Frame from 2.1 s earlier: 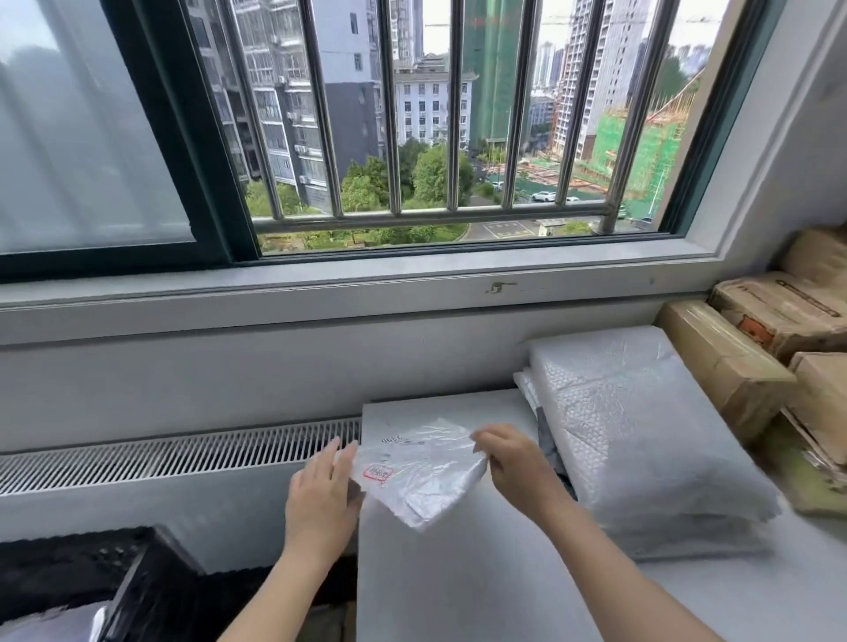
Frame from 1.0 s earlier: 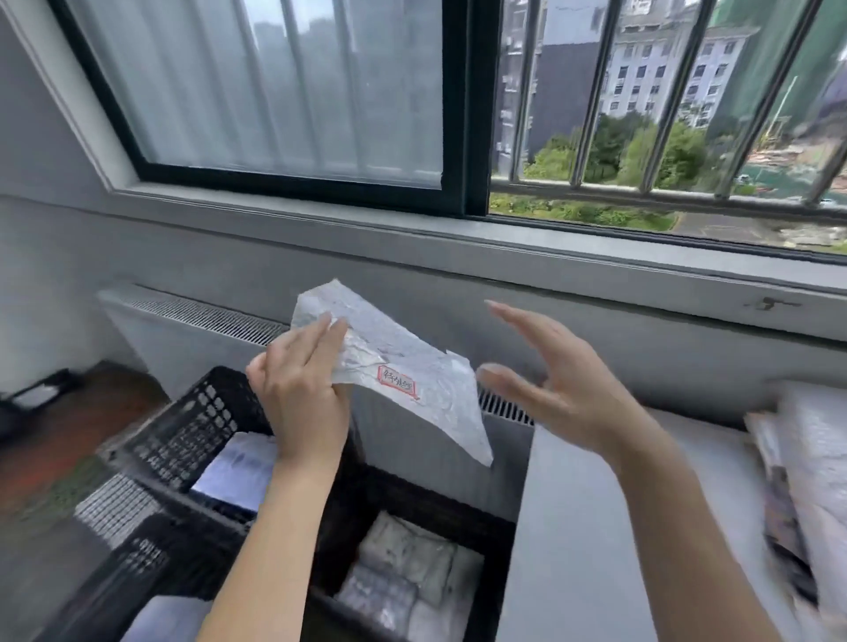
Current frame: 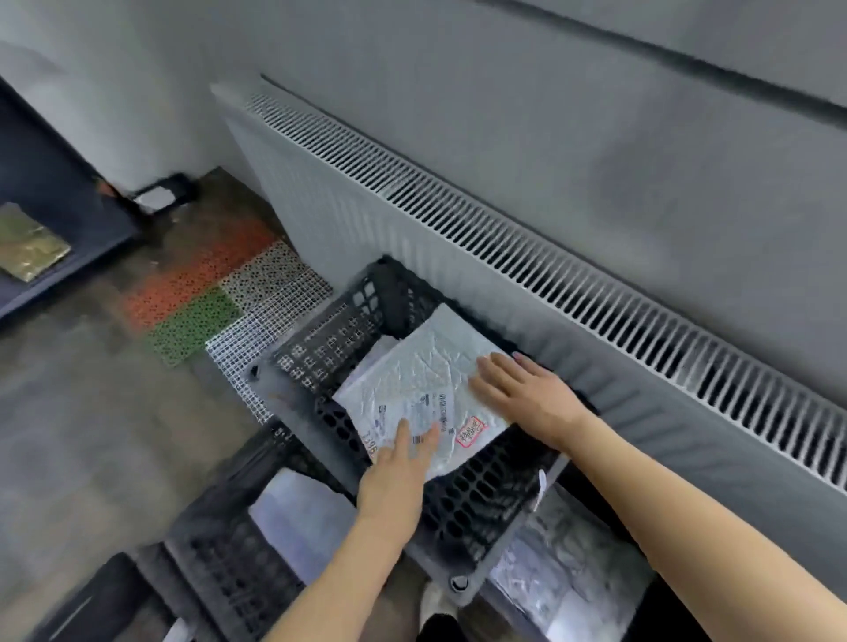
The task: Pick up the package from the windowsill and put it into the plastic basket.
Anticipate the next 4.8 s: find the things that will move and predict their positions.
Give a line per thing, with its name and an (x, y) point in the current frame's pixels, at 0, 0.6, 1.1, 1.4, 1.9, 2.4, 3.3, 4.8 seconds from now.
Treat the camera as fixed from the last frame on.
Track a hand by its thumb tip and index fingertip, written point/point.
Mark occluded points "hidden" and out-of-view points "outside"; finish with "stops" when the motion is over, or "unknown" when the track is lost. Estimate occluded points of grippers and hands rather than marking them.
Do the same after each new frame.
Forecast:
crinkled white padded mailer: (426, 393) (450, 453) (447, 454) (447, 458) (447, 458) (475, 487) hidden hidden
left hand: (399, 477)/(435, 410) (457, 541)/(473, 494) (421, 491)/(433, 431) (435, 501)/(432, 433) (421, 493)/(435, 456) (443, 420)/(459, 372) unknown
right hand: (521, 409)/(496, 385) (497, 445)/(479, 434) (460, 487)/(474, 430) (446, 487)/(480, 431) (472, 493)/(484, 456) (514, 419)/(514, 374) unknown

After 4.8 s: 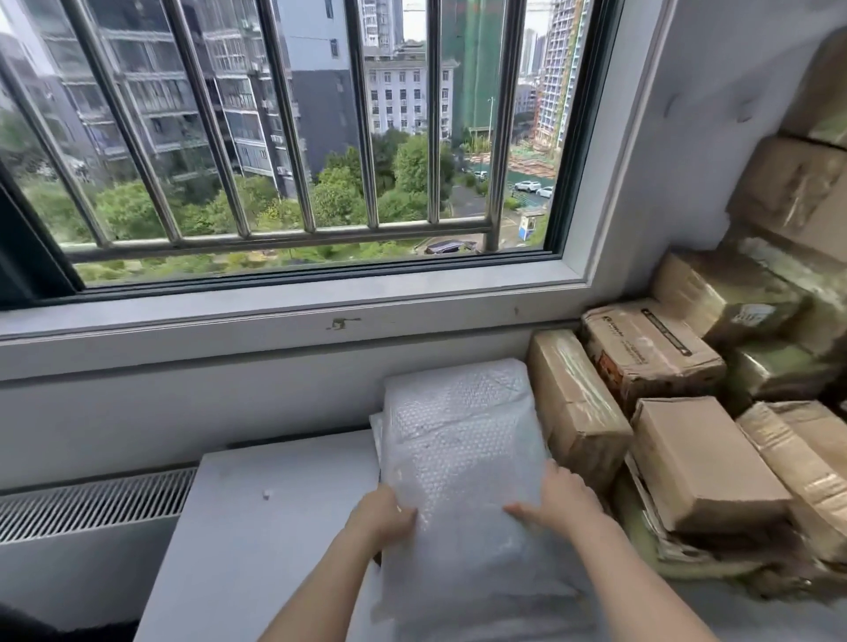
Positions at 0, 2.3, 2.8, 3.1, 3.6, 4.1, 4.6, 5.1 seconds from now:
large translucent bubble mailer: (470, 490) (266, 518) (136, 599) outside hidden hidden outside outside
left hand: (411, 504)/(390, 498) (140, 468)/(133, 438) outside unknown
right hand: (500, 496)/(552, 457) (404, 443)/(390, 395) (348, 463)/(286, 422) (87, 577)/outside unknown

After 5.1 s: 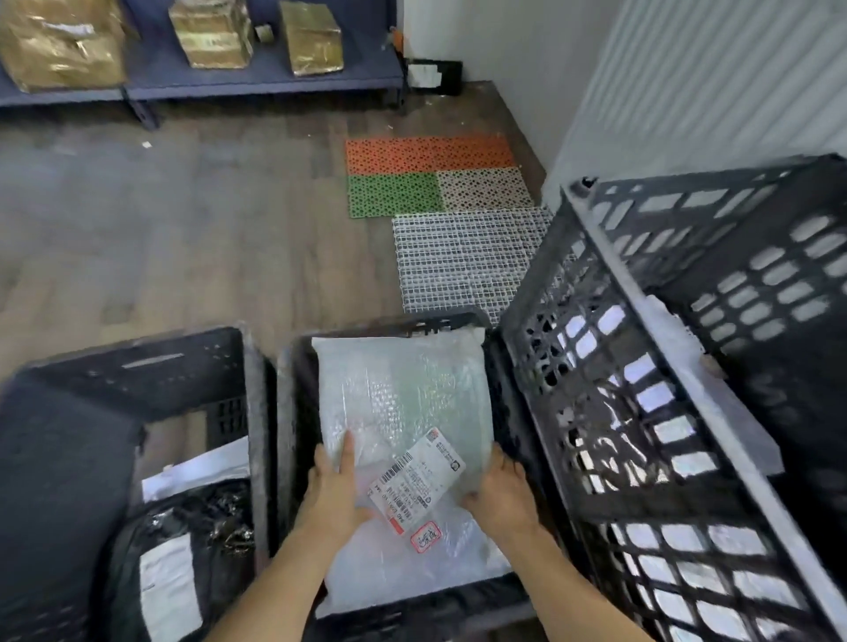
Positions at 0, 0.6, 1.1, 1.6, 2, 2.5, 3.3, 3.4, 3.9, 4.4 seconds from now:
large translucent bubble mailer: (408, 470) (396, 503) (394, 499) (394, 499) (400, 513) stops
left hand: (373, 506)/(341, 426) (362, 542)/(359, 462) (378, 515)/(378, 434) (362, 543)/(367, 467) (346, 543)/(361, 464) unknown
right hand: (461, 484)/(497, 435) (439, 514)/(456, 447) (413, 499)/(409, 423) (448, 520)/(421, 469) (480, 526)/(461, 457) unknown

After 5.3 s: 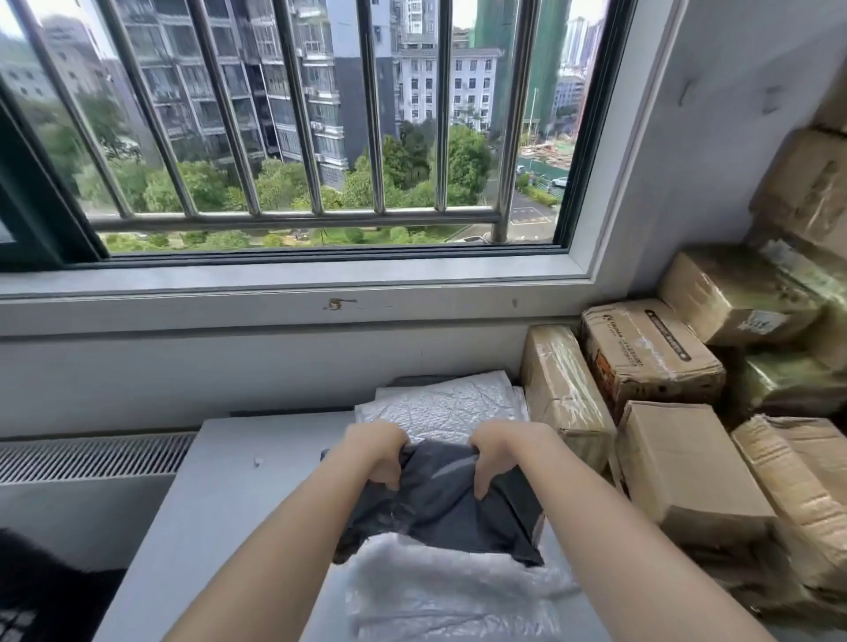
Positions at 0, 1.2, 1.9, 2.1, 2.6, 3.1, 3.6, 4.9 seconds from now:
large dark gray poly mailer: (437, 503) (352, 452) (433, 501) (439, 521) (429, 534) stops
small white packet with barcode: hidden (369, 391) (402, 441) (387, 437) (354, 396) (13, 420) hidden outside
left hand: (392, 479)/(394, 457) (334, 496)/(310, 444) (366, 469)/(355, 409) (365, 455)/(348, 402) (331, 442)/(293, 384) outside unknown
right hand: (476, 497)/(478, 466) (421, 422)/(399, 421) (492, 558)/(456, 481) (474, 555)/(450, 492) (421, 430)/(436, 378) (188, 429)/(180, 384) outside outside

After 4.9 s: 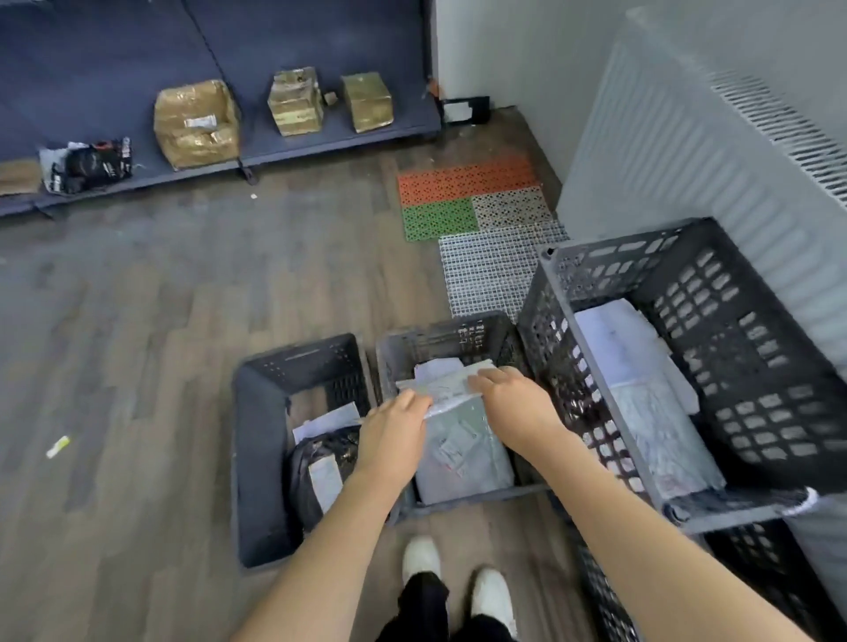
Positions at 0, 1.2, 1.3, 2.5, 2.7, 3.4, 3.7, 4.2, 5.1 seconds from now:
small white packet with barcode: (446, 389) (451, 477) (452, 478) (452, 472) (452, 472) (452, 472) hidden hidden hidden
left hand: (414, 412)/(433, 388) (435, 480)/(435, 442) (434, 477)/(436, 442) (427, 427)/(442, 377) (452, 473)/(471, 406) unknown
right hand: (497, 390)/(467, 366) (460, 478)/(441, 446) (460, 479)/(441, 446) (513, 418)/(481, 383) (593, 495)/(560, 433) unknown

